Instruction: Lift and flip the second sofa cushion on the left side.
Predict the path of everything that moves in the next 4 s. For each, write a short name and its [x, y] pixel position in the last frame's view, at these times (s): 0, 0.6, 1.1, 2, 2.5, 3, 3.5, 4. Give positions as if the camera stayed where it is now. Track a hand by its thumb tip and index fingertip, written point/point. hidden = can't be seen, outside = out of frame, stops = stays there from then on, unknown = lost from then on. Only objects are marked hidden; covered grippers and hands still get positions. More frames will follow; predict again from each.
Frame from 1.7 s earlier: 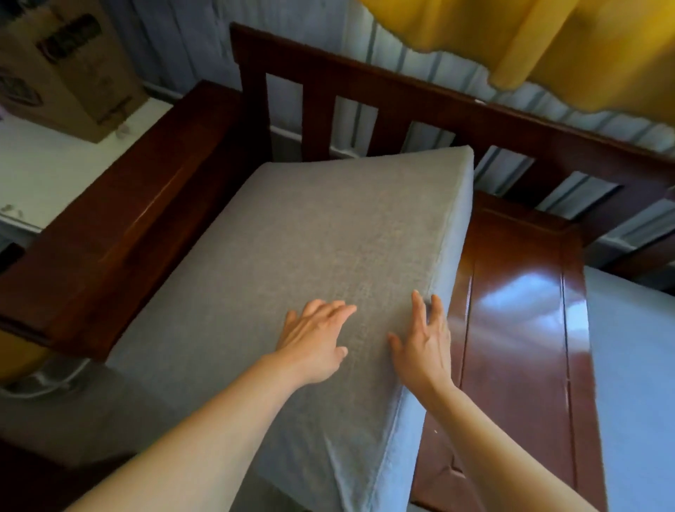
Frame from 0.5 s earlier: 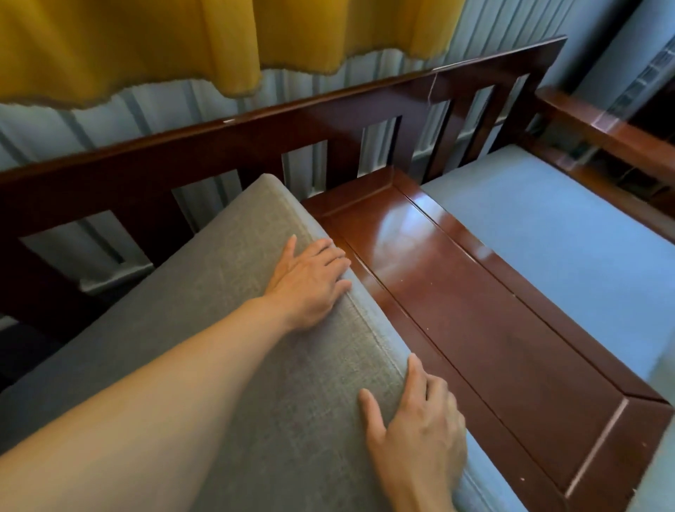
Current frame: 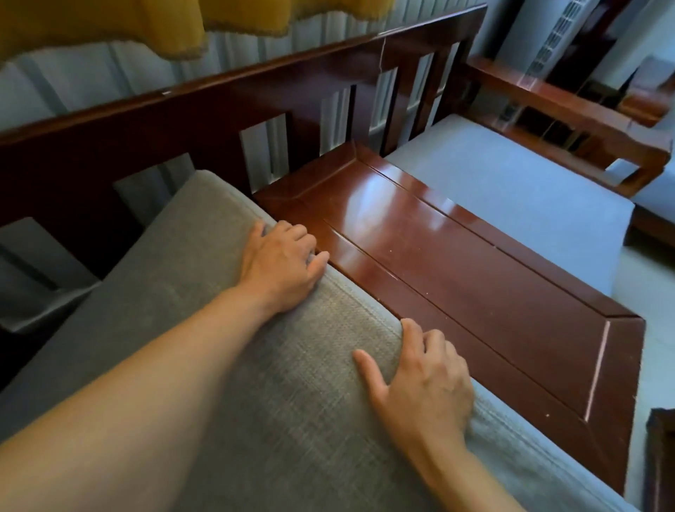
square gray seat cushion: [221, 412] [230, 429] [244, 445] [244, 478] outside outside outside outside
left hand: [324, 249]/[306, 264] [332, 261]/[318, 274] [342, 280]/[330, 284] [338, 382]/[332, 344] [310, 511]/[293, 462] outside outside outside
right hand: [358, 344]/[403, 335] [372, 346]/[411, 335] [372, 356]/[407, 342] [356, 443]/[375, 385] outside/[349, 445] outside outside outside

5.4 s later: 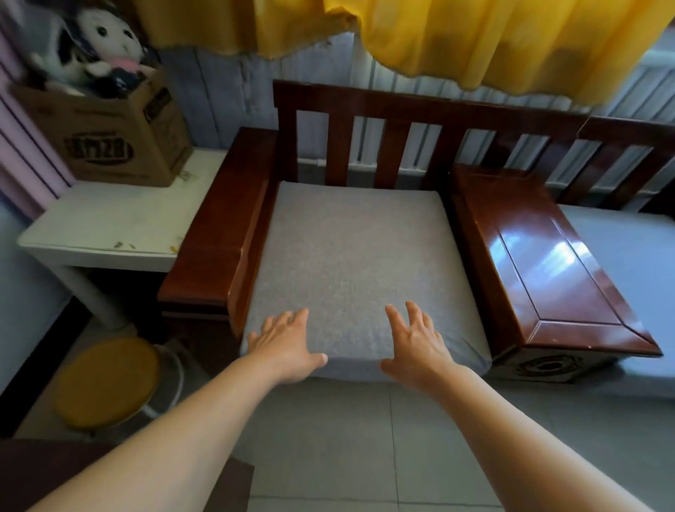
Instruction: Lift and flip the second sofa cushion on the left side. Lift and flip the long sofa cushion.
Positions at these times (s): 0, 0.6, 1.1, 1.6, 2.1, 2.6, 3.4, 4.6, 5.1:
left hand: [327, 351]/[302, 300] [298, 409]/[257, 313] outside/[190, 424] unknown
right hand: [379, 357]/[387, 298] [392, 430]/[403, 325] outside/[421, 366] outside unknown

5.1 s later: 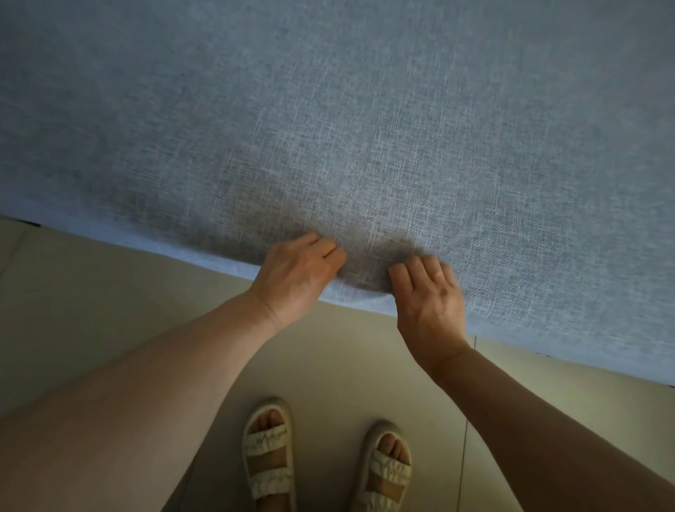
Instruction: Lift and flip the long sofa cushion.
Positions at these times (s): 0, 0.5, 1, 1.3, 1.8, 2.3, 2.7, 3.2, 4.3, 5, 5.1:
long gray sofa cushion: [353, 111] [360, 104] [358, 108] [353, 115] [344, 134] [340, 164] [335, 188] [358, 179] stops
left hand: [317, 257]/[325, 275] [303, 281]/[321, 284] [295, 303]/[317, 304] [293, 317]/[315, 322] [277, 366]/[306, 364] [262, 427]/[294, 421] [262, 465]/[292, 450] [249, 382]/[267, 326] outside outside outside
right hand: [417, 274]/[401, 283] [420, 294]/[400, 299] [422, 313]/[402, 317] [423, 342]/[402, 338] [408, 379]/[393, 382] [404, 449]/[383, 446] [404, 507]/[379, 482] [284, 419]/[286, 351] outside outside outside

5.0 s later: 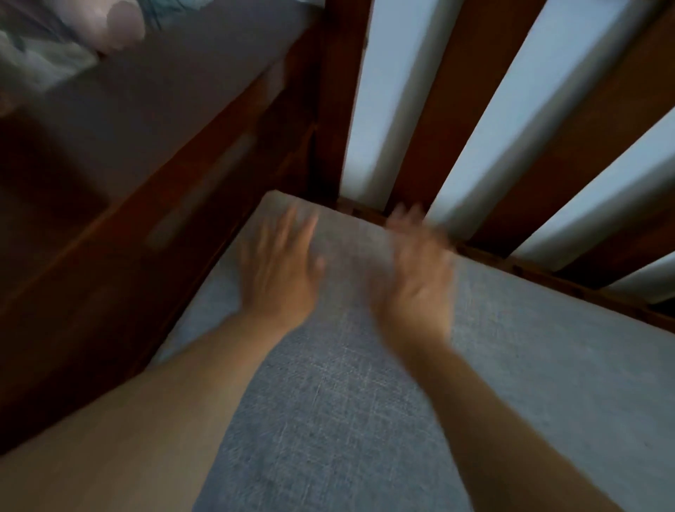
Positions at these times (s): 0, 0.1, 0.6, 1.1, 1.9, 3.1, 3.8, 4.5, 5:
left hand: [319, 255]/[312, 209] [316, 279]/[300, 239] [556, 310]/[540, 252] outside/[669, 469] outside/[93, 494] outside outside outside outside
right hand: [367, 255]/[393, 205] [347, 303]/[364, 256] [664, 332]/outside outside outside/[285, 462] outside outside outside outside

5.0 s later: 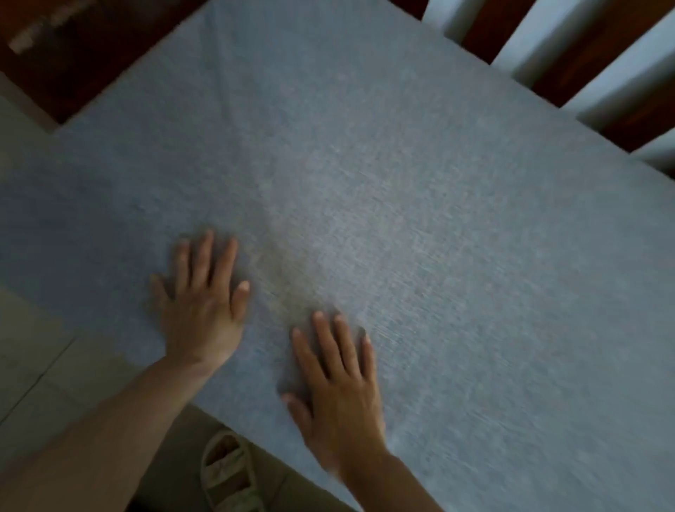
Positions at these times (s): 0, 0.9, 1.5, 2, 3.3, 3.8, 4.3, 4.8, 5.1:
left hand: [245, 288]/[227, 254] outside [650, 304]/[616, 258] [614, 261]/[599, 223] outside outside outside outside outside
right hand: [288, 397]/[299, 338] outside [642, 328]/[661, 298] [652, 275]/[668, 253] outside outside outside outside outside

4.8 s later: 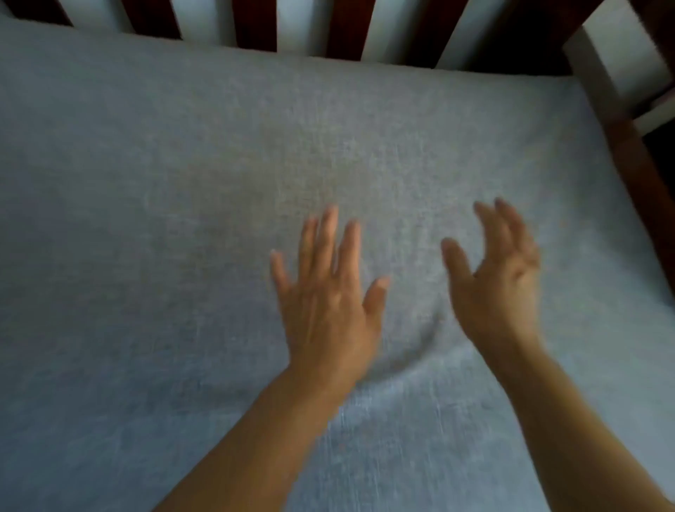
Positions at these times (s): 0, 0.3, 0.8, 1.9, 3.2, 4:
left hand: [379, 271]/[349, 219] [407, 347]/[384, 292] [211, 482]/[175, 420] [383, 495]/[350, 425] [669, 385]/[653, 327] [637, 236]/[622, 192]
right hand: [455, 232]/[486, 202] [445, 329]/[474, 290] [280, 474]/[306, 402] outside/[488, 454] outside outside

